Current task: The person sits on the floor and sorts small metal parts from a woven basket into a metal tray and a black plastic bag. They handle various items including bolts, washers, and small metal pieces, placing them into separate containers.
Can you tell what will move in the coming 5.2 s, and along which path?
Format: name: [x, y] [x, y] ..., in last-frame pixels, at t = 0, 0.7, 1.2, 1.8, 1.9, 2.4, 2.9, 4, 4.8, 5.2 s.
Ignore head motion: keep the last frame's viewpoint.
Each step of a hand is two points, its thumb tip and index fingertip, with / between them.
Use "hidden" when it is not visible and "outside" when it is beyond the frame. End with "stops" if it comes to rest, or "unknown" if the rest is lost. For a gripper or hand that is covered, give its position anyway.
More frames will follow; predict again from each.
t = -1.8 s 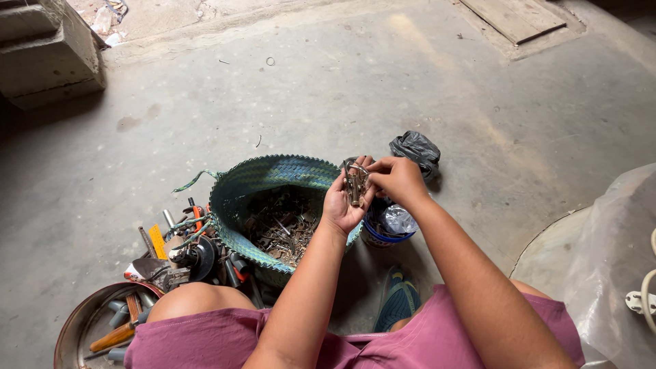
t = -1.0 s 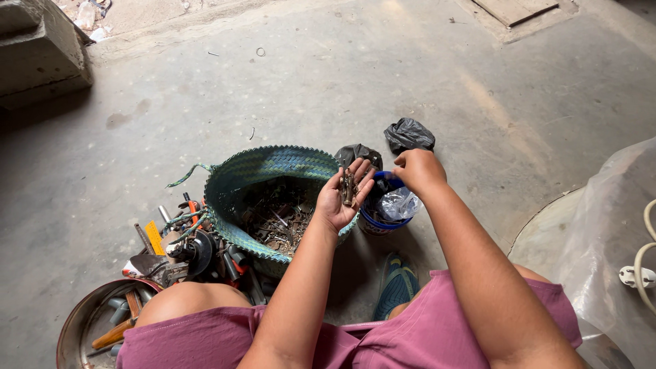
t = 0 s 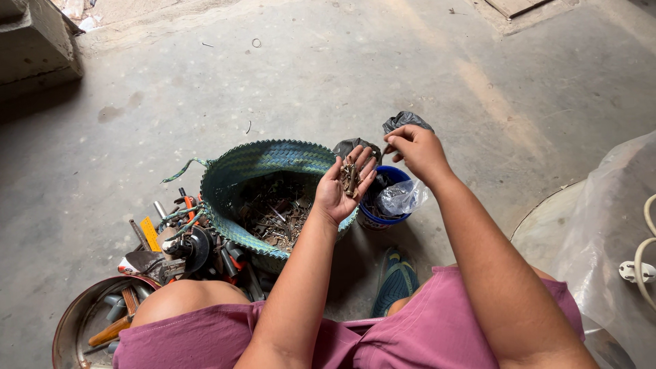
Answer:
right hand: [392, 138]/[386, 139] [355, 174]/[361, 171] [351, 175]/[353, 170] [368, 158]/[365, 153] [370, 154]/[368, 149] [373, 156]/[376, 151] [386, 162]/[387, 159] [357, 178]/[353, 168] [356, 184]/[351, 176] [359, 180]/[353, 174]

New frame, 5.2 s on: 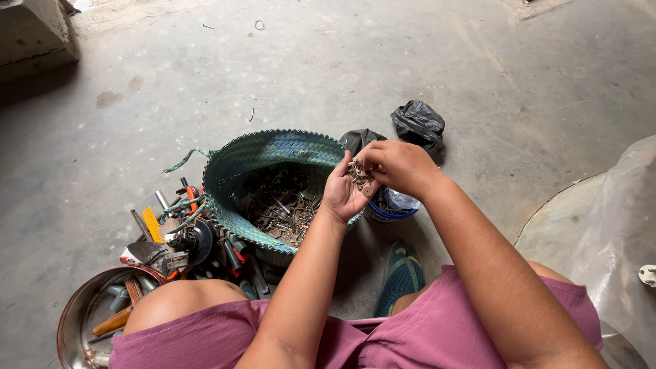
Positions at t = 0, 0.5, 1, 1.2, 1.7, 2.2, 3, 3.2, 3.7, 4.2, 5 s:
handful of small screws and nails: [360, 176] [364, 173] [374, 182] [374, 181] [371, 176] [369, 174] [371, 174] [369, 169] [365, 168] [366, 169] [372, 172]
left hand: [347, 151]/[374, 144] [351, 151]/[379, 142] [359, 152]/[383, 153] [360, 152]/[386, 152] [357, 147]/[386, 139] [356, 146]/[387, 139] [355, 146]/[384, 137] [352, 146]/[382, 136] [354, 146]/[385, 138] [347, 146]/[379, 136] [353, 146]/[389, 138]
right hand: [371, 172]/[364, 165] [397, 151]/[396, 144] [378, 170]/[377, 163] [380, 166]/[377, 162] [381, 164]/[380, 159] [373, 167]/[377, 164] [378, 163]/[381, 160] [373, 174]/[381, 170] [372, 174]/[377, 169] [410, 160]/[413, 157] [395, 162]/[403, 156]

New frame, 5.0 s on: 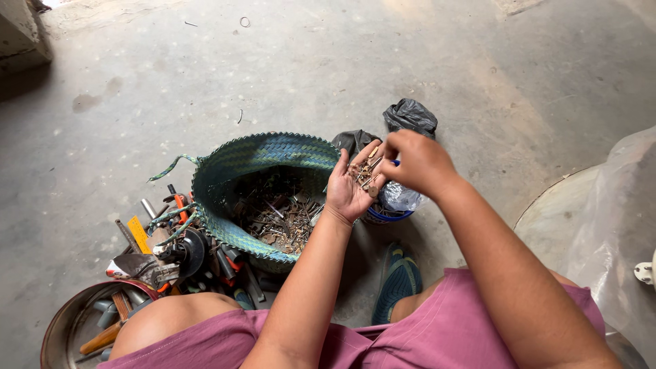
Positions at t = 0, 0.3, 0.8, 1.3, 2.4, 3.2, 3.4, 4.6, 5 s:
handful of small screws and nails: [363, 173] [369, 173] [371, 184] [359, 183] [358, 184] [358, 181] [358, 185] [352, 178] [354, 177]
left hand: [343, 147]/[379, 138] [348, 145]/[386, 139] [352, 153]/[387, 153] [343, 155]/[374, 147] [338, 155]/[371, 148] [335, 150]/[370, 148] [334, 150]/[365, 156] [333, 147]/[366, 136] [335, 146]/[369, 137]
right hand: [386, 163]/[393, 157] [386, 164]/[384, 157] [390, 181]/[388, 174] [398, 166]/[400, 158] [384, 163]/[385, 157] [366, 171]/[359, 162] [363, 180]/[358, 173] [365, 178]/[366, 173] [361, 174]/[358, 164]

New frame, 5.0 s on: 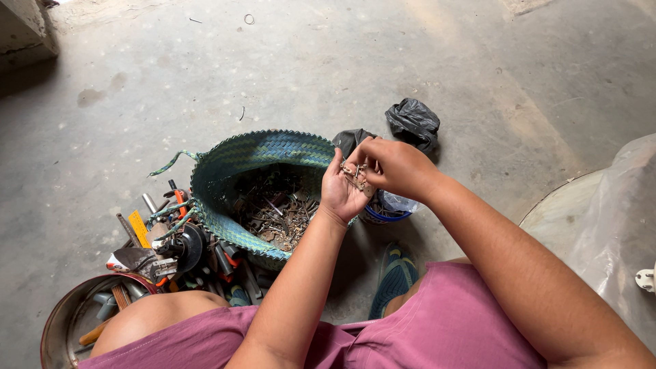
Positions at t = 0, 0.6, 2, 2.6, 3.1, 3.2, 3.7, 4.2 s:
handful of small screws and nails: [357, 176] [352, 171] [360, 175] [368, 182] stops
left hand: [338, 145]/[371, 136] [341, 147]/[374, 136] [339, 149]/[370, 138] [353, 150]/[383, 150] [350, 148]/[384, 145] [351, 149]/[380, 149] [349, 148]/[377, 150] [345, 148]/[377, 137]
right hand: [364, 173]/[360, 163] [356, 179]/[361, 172] [400, 172]/[403, 163] [376, 168]/[379, 162] [373, 172]/[370, 166] stops

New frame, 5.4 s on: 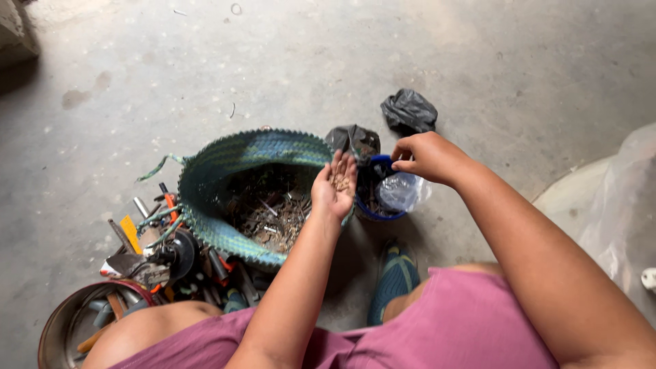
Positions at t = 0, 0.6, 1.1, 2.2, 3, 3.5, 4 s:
open black plastic bag: [353, 140] [353, 140] [344, 143] [359, 134] [376, 150] stops
left hand: [327, 163]/[339, 151] [338, 132]/[347, 142] [348, 154]/[357, 152] [361, 138]/[359, 149] [261, 196]/[258, 200] [265, 225]/[259, 218] [274, 230]/[268, 214]
right hand: [396, 170]/[396, 162] [375, 165]/[363, 155] [369, 148]/[365, 149] [388, 138]/[380, 134] [316, 202]/[303, 192] [320, 229]/[308, 214] [307, 249]/[296, 216]

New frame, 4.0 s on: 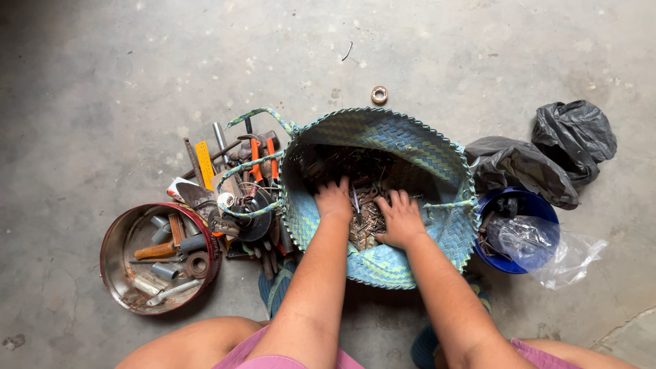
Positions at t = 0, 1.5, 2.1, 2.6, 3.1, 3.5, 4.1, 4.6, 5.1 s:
handful of rusty nails and metal parts: hidden [365, 196] [384, 195] [396, 191] [396, 181] [406, 187] [413, 191] [408, 194] [393, 187]
small metal wrench: hidden hidden hidden hidden [405, 153] [413, 169] [425, 193] [422, 210] [420, 197]
left hand: [344, 197]/[343, 178] [364, 215]/[342, 188] [393, 204]/[366, 186] [394, 169]/[388, 170] [343, 161]/[390, 146] [374, 152]/[412, 131] [387, 160]/[419, 141] [377, 163]/[420, 142] [358, 160]/[390, 140]
right hand: [378, 238]/[377, 198] [372, 209]/[383, 190] [391, 179]/[372, 187] [414, 162]/[391, 164] [435, 142]/[398, 145] [452, 164]/[420, 150] [499, 147]/[485, 134] [423, 209]/[430, 212] [479, 187]/[477, 198]

